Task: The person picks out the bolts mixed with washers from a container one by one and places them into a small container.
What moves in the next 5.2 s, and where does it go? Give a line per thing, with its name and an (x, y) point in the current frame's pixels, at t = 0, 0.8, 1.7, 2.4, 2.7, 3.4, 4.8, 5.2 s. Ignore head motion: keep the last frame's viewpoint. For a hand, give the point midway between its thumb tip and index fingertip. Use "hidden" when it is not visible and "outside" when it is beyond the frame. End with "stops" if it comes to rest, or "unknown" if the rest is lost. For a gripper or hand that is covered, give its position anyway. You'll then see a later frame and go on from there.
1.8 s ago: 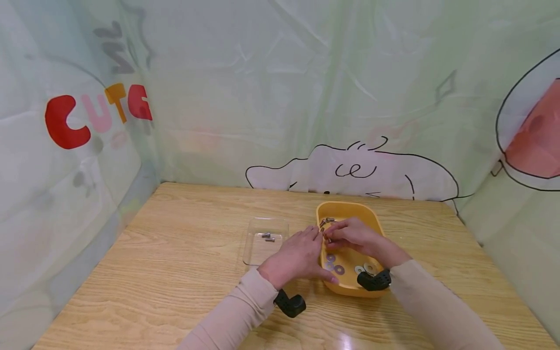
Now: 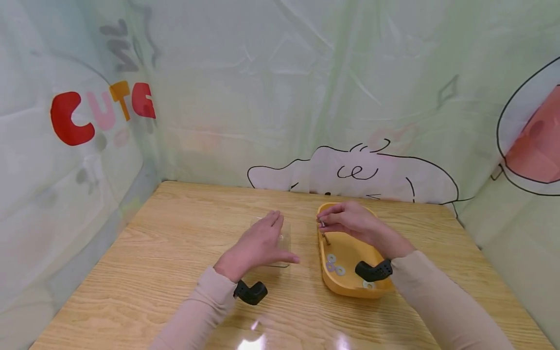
short silver bolt: (323, 225) (297, 226) (272, 235) (265, 240) (264, 242) (258, 252) stops
left hand: (303, 236) (281, 237) (275, 241) (276, 241) (276, 242) (277, 243) (280, 236) (293, 234)
right hand: (332, 218) (308, 223) (284, 231) (275, 236) (274, 239) (274, 234) (311, 220) (326, 218)

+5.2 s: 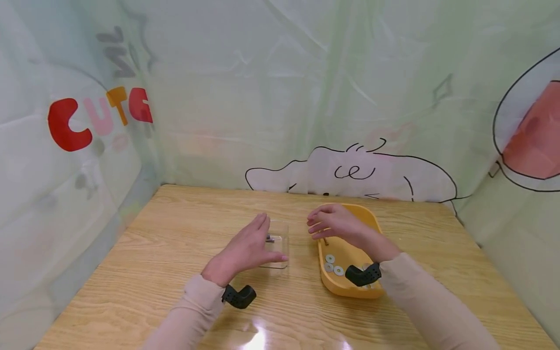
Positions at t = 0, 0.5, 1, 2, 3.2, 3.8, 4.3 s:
left hand: (290, 235) (301, 236) (313, 239) (339, 251) stops
right hand: (323, 218) (336, 216) (342, 218) (340, 231) (334, 235) stops

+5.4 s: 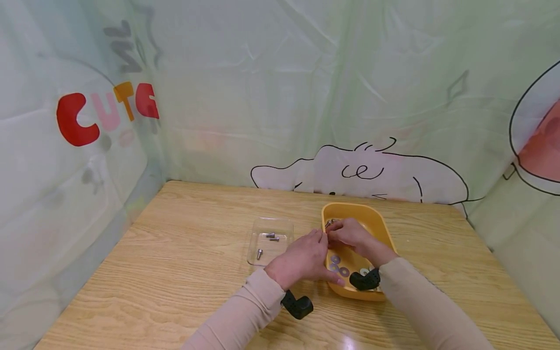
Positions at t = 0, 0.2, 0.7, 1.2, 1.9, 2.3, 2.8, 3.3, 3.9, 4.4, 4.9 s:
short silver bolt: hidden hidden (330, 239) (331, 236) (334, 233) (331, 228) (322, 228) (313, 229) (297, 233) (285, 235) (278, 237)
left hand: (348, 257) (348, 257) (348, 256) (348, 258) (348, 256) (342, 252) (323, 243) (308, 239) (291, 239) (281, 240) (279, 242)
right hand: (338, 234) (338, 234) (338, 232) (340, 230) (343, 224) (341, 220) (331, 219) (322, 222) (307, 226) (292, 228) (285, 231)

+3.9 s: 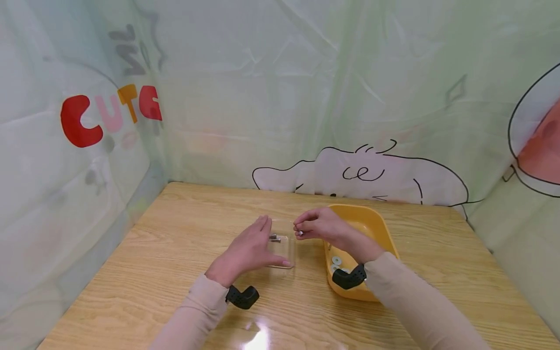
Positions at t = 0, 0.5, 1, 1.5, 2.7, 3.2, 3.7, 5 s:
short silver bolt: (299, 233) (287, 236) (280, 237) (273, 240) (262, 245) stops
left hand: (293, 240) (283, 241) (281, 243) (282, 248) (282, 245) (281, 243) (283, 241) (321, 242)
right hand: (308, 227) (294, 229) (287, 231) (284, 236) (281, 238) (293, 226) (308, 222) (347, 224)

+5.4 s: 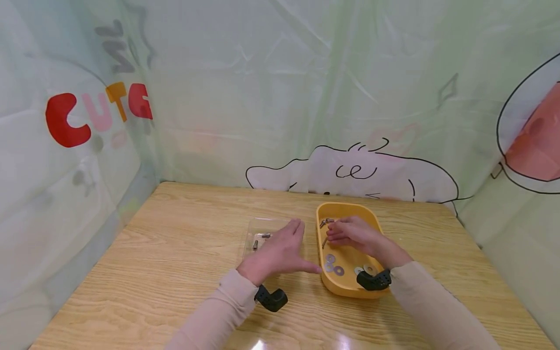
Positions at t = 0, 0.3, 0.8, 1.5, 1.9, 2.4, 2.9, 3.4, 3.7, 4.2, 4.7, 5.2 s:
left hand: (325, 244) (333, 249) (341, 254) (341, 257) (343, 255) (342, 256) (342, 258) (342, 257) (344, 255) (343, 255) (336, 248) (321, 240)
right hand: (341, 227) (342, 229) (339, 232) (337, 232) (333, 233) (331, 235) (330, 238) (332, 236) (332, 236) (334, 234) (337, 228) (336, 222)

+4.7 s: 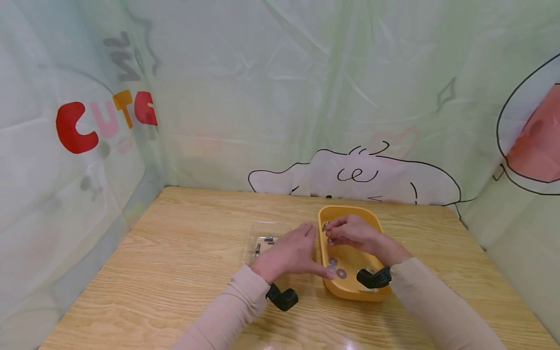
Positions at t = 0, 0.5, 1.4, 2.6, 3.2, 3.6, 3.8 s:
slim metal bolt: (330, 240) (331, 236) (312, 233) (275, 241) (270, 245) (266, 248) (264, 248)
left hand: (338, 250) (323, 242) (295, 238) (276, 247) stops
right hand: (339, 231) (338, 224) (320, 225) (285, 233) (279, 237) (277, 242) (276, 245)

